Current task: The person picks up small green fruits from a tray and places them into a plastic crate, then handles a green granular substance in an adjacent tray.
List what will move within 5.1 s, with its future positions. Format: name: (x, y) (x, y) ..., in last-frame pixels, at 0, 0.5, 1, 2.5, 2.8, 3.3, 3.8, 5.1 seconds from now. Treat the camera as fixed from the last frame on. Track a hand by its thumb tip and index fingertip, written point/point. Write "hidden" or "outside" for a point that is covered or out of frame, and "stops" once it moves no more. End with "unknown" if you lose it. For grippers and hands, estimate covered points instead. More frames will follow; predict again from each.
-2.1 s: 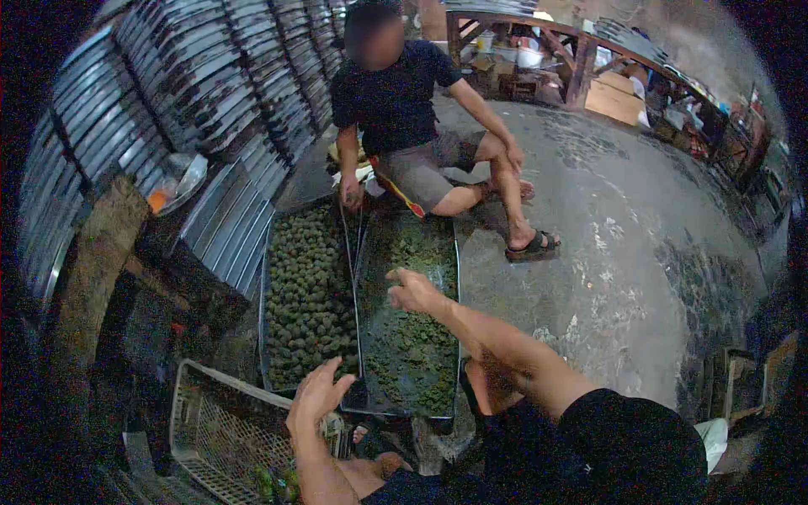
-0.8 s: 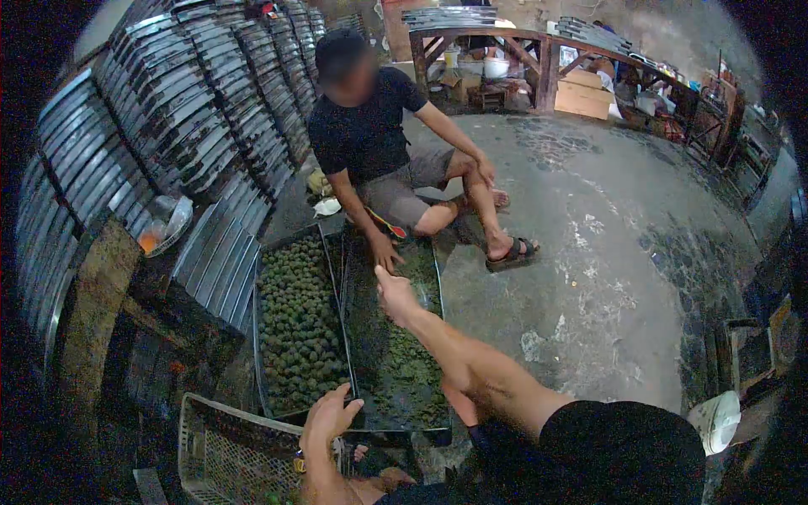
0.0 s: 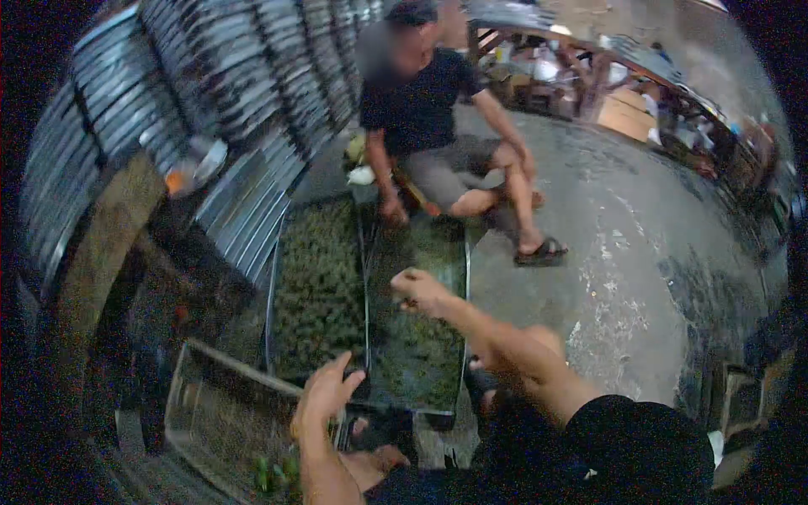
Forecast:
green paste ball: (400, 293) (389, 338) (429, 363) (416, 300) (410, 286) (414, 272) (426, 258) (406, 282)
left hand: (360, 375)/(345, 353) (354, 389)/(340, 368) (357, 387)/(344, 363) (387, 388)/(371, 366) (386, 381)/(371, 360) (387, 364)/(372, 344) (394, 366)/(380, 346) (340, 367)/(325, 348)
right hand: (392, 278)/(393, 287) (393, 326)/(388, 329) (423, 357)/(419, 351) (413, 306)/(427, 303) (403, 276)/(405, 287) (403, 261)/(414, 274) (425, 236)/(424, 254) (393, 278)/(396, 280)

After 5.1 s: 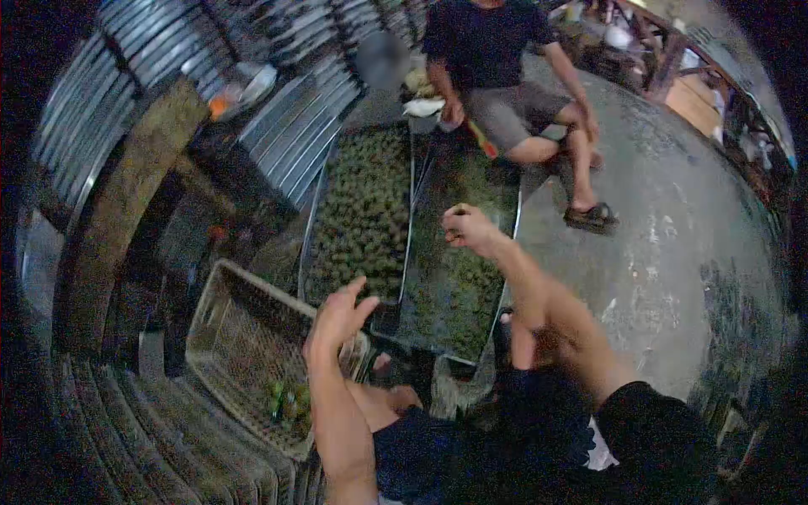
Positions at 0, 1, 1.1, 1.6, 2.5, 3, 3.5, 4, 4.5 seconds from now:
green paste ball: (456, 220) hidden hidden hidden hidden hidden hidden (456, 268) (454, 225)
crumbly green mixture: (470, 280) (470, 280) (470, 280) (470, 280) (470, 280) (475, 247) (477, 250) (490, 282) (490, 282)
left hand: (374, 300)/(361, 277) (382, 307)/(382, 278) (390, 314)/(386, 289) (409, 320)/(401, 295) (417, 322)/(416, 291) (405, 322)/(402, 297) (415, 330)/(415, 304) (436, 325)/(432, 300) (433, 329)/(431, 308)
right hand: (443, 213)/(446, 215) (428, 330)/(433, 330) (438, 335)/(443, 337) (459, 358)/(462, 360) (463, 365)/(466, 364) (465, 306)/(473, 291) (463, 336)/(468, 338) (446, 271)/(455, 268) (445, 235)/(448, 238)

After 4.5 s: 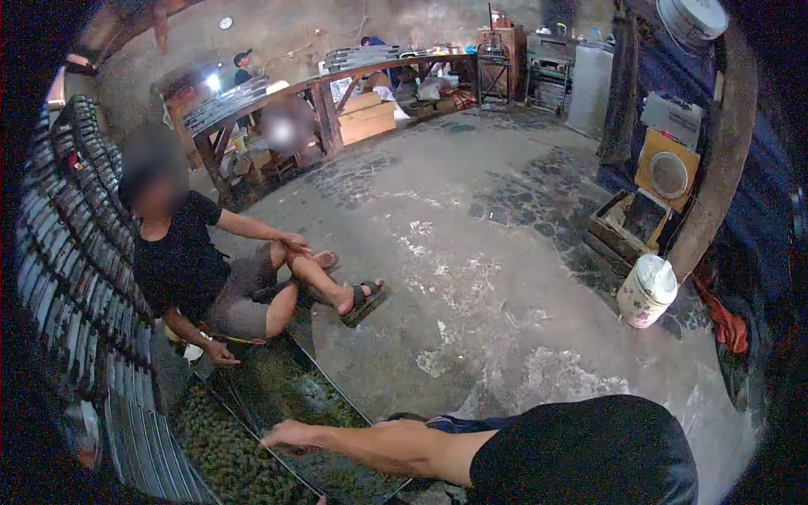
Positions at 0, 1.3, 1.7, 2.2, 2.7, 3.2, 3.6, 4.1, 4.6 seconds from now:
green paste ball: hidden (288, 440) (292, 438) (271, 433) (273, 424) (282, 437) (279, 431) (279, 443) (269, 424)
left hand: outside/(325, 496) (333, 497)/(307, 489) (343, 502)/(322, 496) outside/(282, 503) outside outside (331, 503)/(310, 498) outside/(310, 502) outside
right hand: (271, 455)/(277, 452) (293, 450)/(293, 441) (291, 446)/(292, 435) (274, 446)/(277, 432) (273, 433)/(277, 416) (285, 444)/(290, 434) (273, 438)/(282, 434) (282, 447)/(284, 443) (259, 427)/(270, 426)

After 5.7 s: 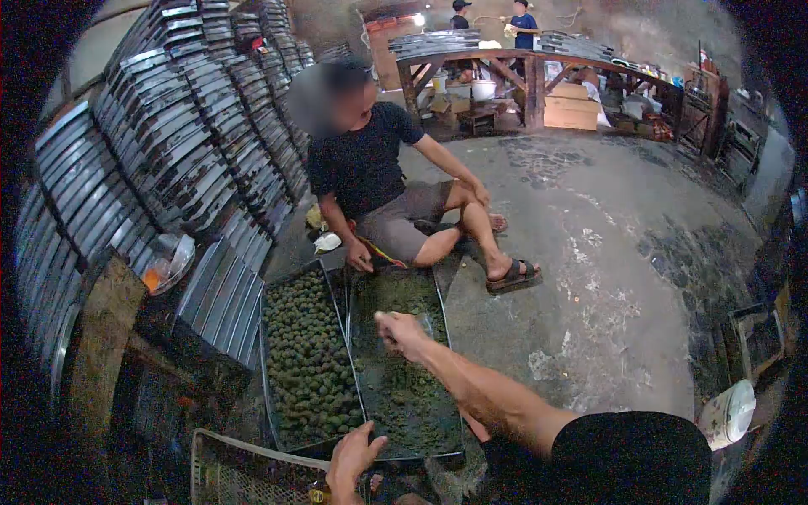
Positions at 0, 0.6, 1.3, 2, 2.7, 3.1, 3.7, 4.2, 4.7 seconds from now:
green paste ball: (385, 330) (422, 440) (422, 420) (423, 401) (400, 381) (437, 436) (434, 413) (401, 387) (384, 347)
crumbly green mixture: (410, 385) (410, 385) (416, 369) (414, 376) stops
left hand: (383, 439)/(368, 424) (346, 457)/(330, 440) (390, 462)/(377, 446) (397, 454)/(383, 443) (377, 461)/(360, 443) (373, 461)/(361, 442) (370, 460)/(359, 441) (383, 445)/(369, 428) (384, 442)/(371, 425)
right hand: (376, 314)/(381, 325) (396, 419)/(407, 423) (398, 411)/(393, 401) (410, 388)/(414, 398) (397, 388)/(399, 383) (434, 439)/(432, 436) (428, 420)/(427, 417) (391, 386)/(402, 385) (378, 355)/(388, 348)

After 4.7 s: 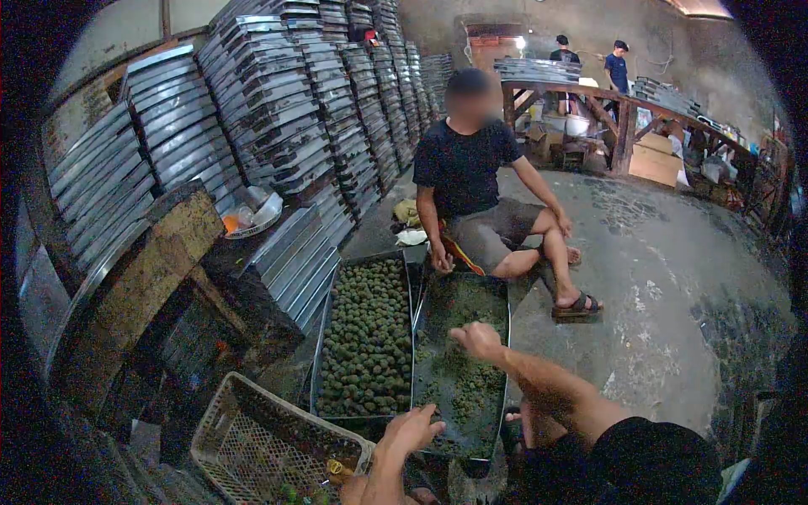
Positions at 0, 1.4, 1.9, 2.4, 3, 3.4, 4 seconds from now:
green paste ball: (460, 338) (469, 318) (449, 375) (456, 424) hidden hidden hidden
left hand: (442, 423)/(431, 406) (383, 399)/(370, 385) (372, 401)/(359, 387) (400, 435)/(387, 416) (421, 437)/(411, 414) (426, 441)/(417, 419) (408, 416)/(396, 398)
right hand: (453, 344)/(463, 340) (472, 297)/(467, 309) (447, 355)/(447, 367) (447, 413)/(449, 421) (446, 449)/(435, 440) (462, 426)/(455, 417) (452, 386)/(461, 389)

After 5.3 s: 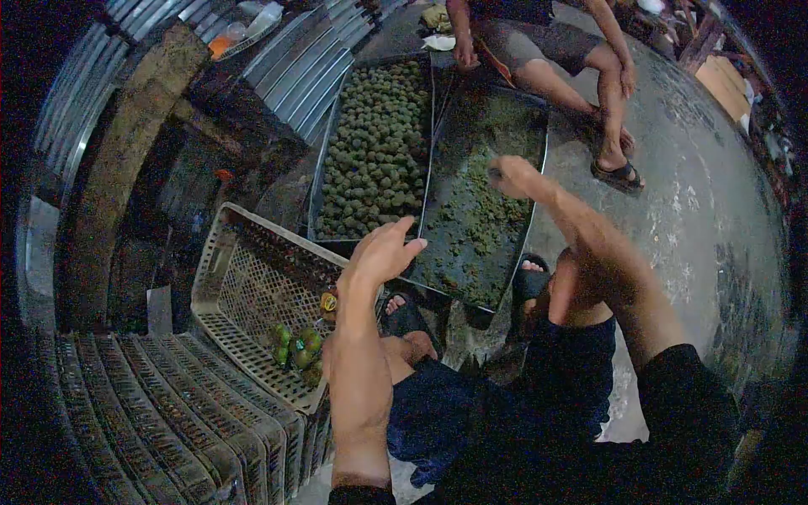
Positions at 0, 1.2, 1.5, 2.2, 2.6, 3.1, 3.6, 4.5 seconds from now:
green paste ball: (497, 174) (487, 139) (482, 152) (470, 275) (454, 216) hidden hidden hidden
left hand: (421, 242)/(407, 217) (417, 244)/(402, 220) (407, 247)/(392, 220) (386, 262)/(373, 237) (386, 266)/(373, 240) (380, 263)/(372, 237) (387, 263)/(379, 234) (390, 253)/(379, 228)
right hand: (485, 170)/(496, 168) (488, 120)/(481, 124) (478, 131)/(485, 158) (466, 255)/(466, 270) (464, 202)/(456, 207) (452, 292)/(441, 292) (485, 262)/(477, 248) (475, 211)/(481, 220)

